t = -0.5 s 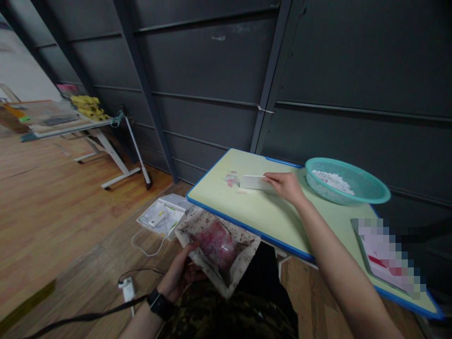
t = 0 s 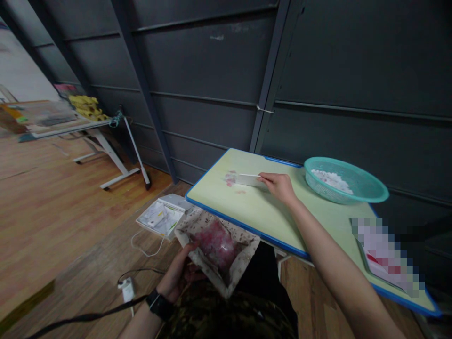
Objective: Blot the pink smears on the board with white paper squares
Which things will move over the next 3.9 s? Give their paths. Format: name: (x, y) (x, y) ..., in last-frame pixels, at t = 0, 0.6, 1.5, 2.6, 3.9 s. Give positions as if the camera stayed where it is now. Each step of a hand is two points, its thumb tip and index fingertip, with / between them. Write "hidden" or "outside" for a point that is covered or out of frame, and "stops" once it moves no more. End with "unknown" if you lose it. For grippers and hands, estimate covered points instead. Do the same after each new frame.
white rectangular card: (251, 180) (259, 177) (256, 186) (246, 197) (242, 175)
right hand: (260, 179)/(256, 178) (267, 174)/(264, 174) (263, 177)/(262, 179) (251, 187)/(254, 192) (255, 178)/(252, 176)

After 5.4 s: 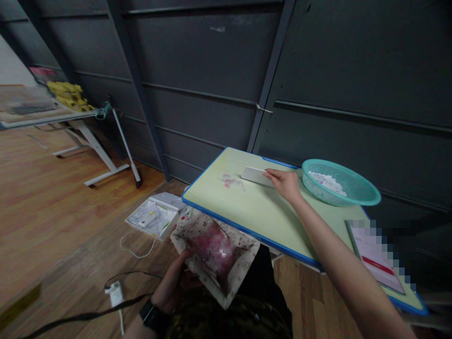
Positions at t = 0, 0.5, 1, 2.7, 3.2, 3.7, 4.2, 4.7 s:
white rectangular card: (257, 176) (255, 179) (258, 181) (239, 197) (241, 185) (245, 178) (250, 182) (241, 170)
right hand: (266, 174)/(263, 172) (264, 178)/(261, 176) (269, 179)/(265, 178) (247, 189)/(244, 193) (254, 181)/(250, 181) (255, 181)/(251, 178) (258, 179)/(255, 178) (250, 170)/(247, 167)

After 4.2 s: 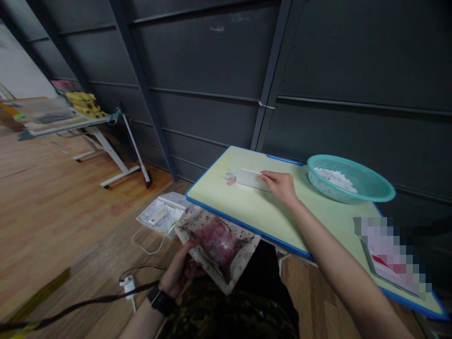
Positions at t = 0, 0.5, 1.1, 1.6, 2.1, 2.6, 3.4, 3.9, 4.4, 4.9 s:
white rectangular card: (252, 179) (243, 168) (242, 168) (253, 181) (249, 183) (255, 186) (235, 203) (252, 172) (250, 176) (258, 176)
right hand: (260, 176)/(257, 175) (252, 167)/(249, 165) (248, 167)/(246, 166) (262, 180)/(260, 179) (258, 180)/(255, 180) (263, 178)/(262, 179) (243, 194)/(240, 196) (260, 167)/(258, 168) (256, 171)/(254, 173) (264, 168)/(262, 171)

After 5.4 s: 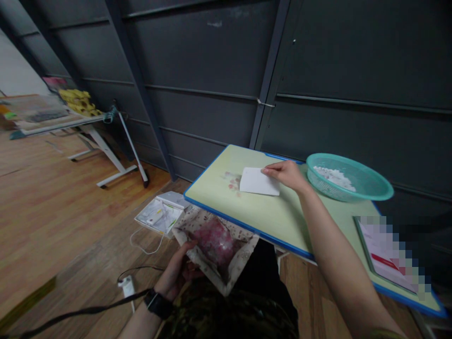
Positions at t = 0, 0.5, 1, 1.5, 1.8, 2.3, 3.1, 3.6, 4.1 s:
white rectangular card: (257, 179) (257, 183) (252, 183) (249, 182) (258, 178) (257, 185) (256, 186) (252, 186) (249, 189)

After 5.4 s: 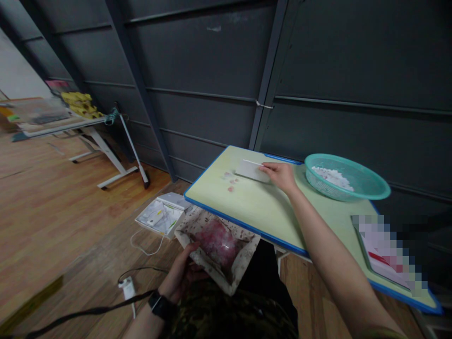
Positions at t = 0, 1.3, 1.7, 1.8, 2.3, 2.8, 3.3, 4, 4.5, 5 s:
white rectangular card: (253, 170) (258, 184) (259, 187) (255, 192) (244, 200) (251, 174) (253, 178) (250, 176) (260, 184) (256, 184)
right hand: (261, 168)/(259, 167) (264, 177)/(263, 178) (264, 181)/(267, 184) (259, 186)/(263, 187) (250, 195)/(255, 195) (259, 169)/(257, 171) (259, 173)/(256, 173) (259, 172)/(255, 172) (265, 177)/(265, 180) (261, 177)/(262, 181)

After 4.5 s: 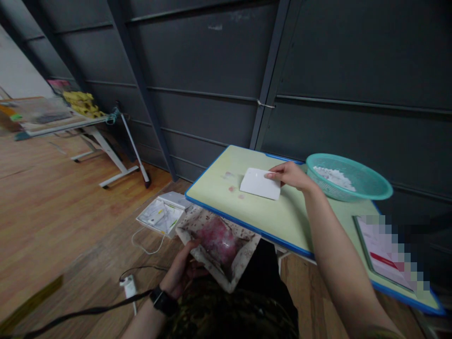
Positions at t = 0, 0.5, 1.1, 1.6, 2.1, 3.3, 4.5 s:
white rectangular card: (261, 184) (257, 184) (243, 172) (249, 173) (251, 176) (253, 175) (250, 179)
right hand: (266, 177)/(266, 180) (262, 176)/(263, 181) (253, 173)/(250, 172) (257, 171)/(254, 169) (259, 172)/(255, 170) (261, 170)/(258, 169) (257, 172)/(256, 175)

